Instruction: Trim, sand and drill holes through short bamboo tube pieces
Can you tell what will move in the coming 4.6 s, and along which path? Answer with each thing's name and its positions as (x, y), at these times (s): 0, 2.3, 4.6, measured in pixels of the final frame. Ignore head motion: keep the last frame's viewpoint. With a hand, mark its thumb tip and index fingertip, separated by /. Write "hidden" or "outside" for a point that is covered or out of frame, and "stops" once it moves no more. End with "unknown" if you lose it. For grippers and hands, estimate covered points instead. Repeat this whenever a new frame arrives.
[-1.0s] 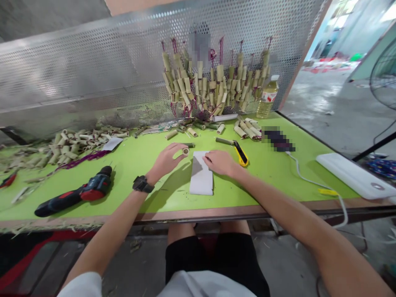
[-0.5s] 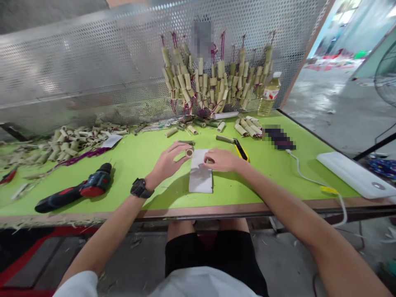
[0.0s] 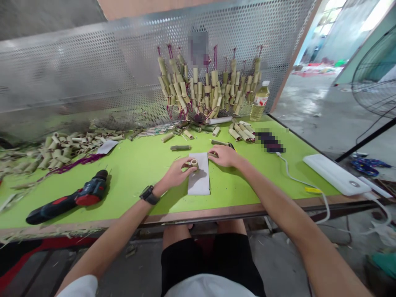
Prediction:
red and black cordless drill: (79, 196) (191, 142) hidden
short hollow bamboo tube: (192, 163) hidden (198, 182)
left hand: (198, 166)/(197, 164) (190, 165)/(181, 160) (203, 185)/(203, 180)
right hand: (207, 157)/(207, 156) (182, 171)/(181, 156) unknown

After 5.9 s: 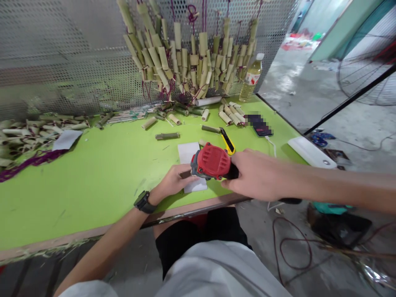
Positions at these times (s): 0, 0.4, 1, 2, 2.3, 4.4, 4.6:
red and black cordless drill: (214, 163) (201, 147) hidden (201, 147) (205, 147) hidden (197, 148)
right hand: (224, 181)/(233, 183) (203, 152)/(209, 145) unknown

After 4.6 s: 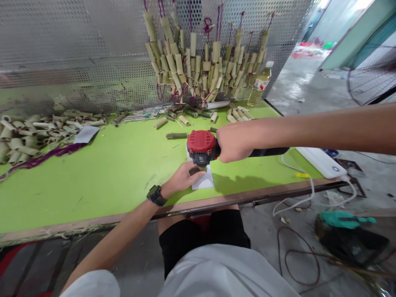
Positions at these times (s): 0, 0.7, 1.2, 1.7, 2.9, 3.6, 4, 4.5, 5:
red and black cordless drill: (207, 146) (220, 156) (230, 164) (222, 161) (209, 147) (220, 160) (220, 159) (214, 156) (217, 159)

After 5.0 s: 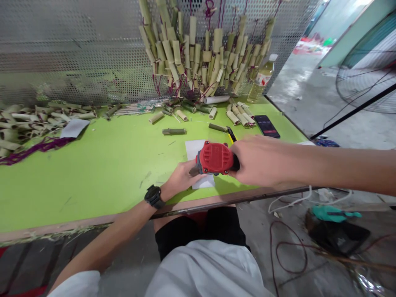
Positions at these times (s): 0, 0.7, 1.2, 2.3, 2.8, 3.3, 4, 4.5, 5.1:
red and black cordless drill: (217, 158) (219, 155) (223, 162) (266, 169) (277, 153) (276, 155) (269, 156) stops
short hollow bamboo tube: hidden (189, 155) (224, 160) stops
dark green bamboo piece: (174, 131) (174, 131) (178, 132) (196, 147) (195, 148) stops
yellow and black utility knife: (231, 134) (231, 134) (231, 134) (231, 134) (231, 134) (221, 135) (203, 136) (203, 138) (203, 144)
white sandpaper sheet: (197, 163) (197, 163) (197, 163) (197, 163) (197, 163) (197, 163) (197, 163) (197, 163) (189, 151)
left hand: (206, 174)/(205, 167) (191, 155)/(194, 149) (174, 138)/(179, 128) (195, 150)/(195, 147) (214, 142)/(218, 143) unknown
right hand: (232, 170)/(238, 170) (228, 162)/(226, 159) (232, 169)/(232, 168) (255, 177)/(253, 171) (256, 153)/(253, 155) (255, 155)/(254, 153) (252, 156)/(254, 154) stops

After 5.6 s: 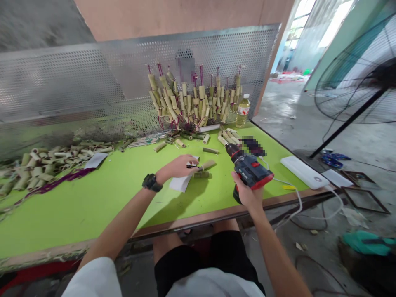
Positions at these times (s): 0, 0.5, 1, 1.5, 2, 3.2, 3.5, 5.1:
red and black cordless drill: (249, 170) (249, 171) (230, 172) (224, 172) (222, 171) (220, 166) (221, 166) (220, 170)
short hollow bamboo tube: (201, 174) (199, 165) (177, 140) (178, 141) (185, 143) (185, 148) hidden hidden
left hand: (199, 167)/(198, 166) (203, 169)/(203, 165) (188, 145)/(181, 139) (189, 147)/(181, 141) (193, 150)/(186, 143) (186, 149)/(190, 149) (187, 148)/(192, 150) (191, 152)/(189, 158)
right hand: (232, 172)/(237, 170) (231, 173)/(235, 170) (214, 176)/(217, 174) (209, 177)/(210, 175) (207, 176)/(208, 176) (206, 173)/(208, 176) (205, 174)/(211, 179) (204, 178)/(208, 180)

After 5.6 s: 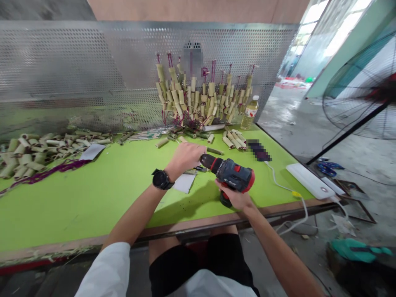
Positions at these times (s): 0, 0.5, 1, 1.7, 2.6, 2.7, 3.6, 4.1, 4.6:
left hand: (200, 156)/(201, 160) (188, 159)/(191, 161) (185, 164)/(187, 166) (188, 154)/(189, 158) (197, 151)/(198, 152) (195, 152)/(196, 154) (195, 155)/(196, 157) (193, 154)/(196, 157) (188, 160)/(189, 165)
right hand: (213, 182)/(215, 183) (210, 184)/(210, 175) (209, 186)/(208, 177) (211, 178)/(217, 186) (217, 177)/(220, 184) (215, 179)/(215, 181) (215, 183)/(219, 187) (215, 183)/(215, 185) (215, 187)/(215, 189)

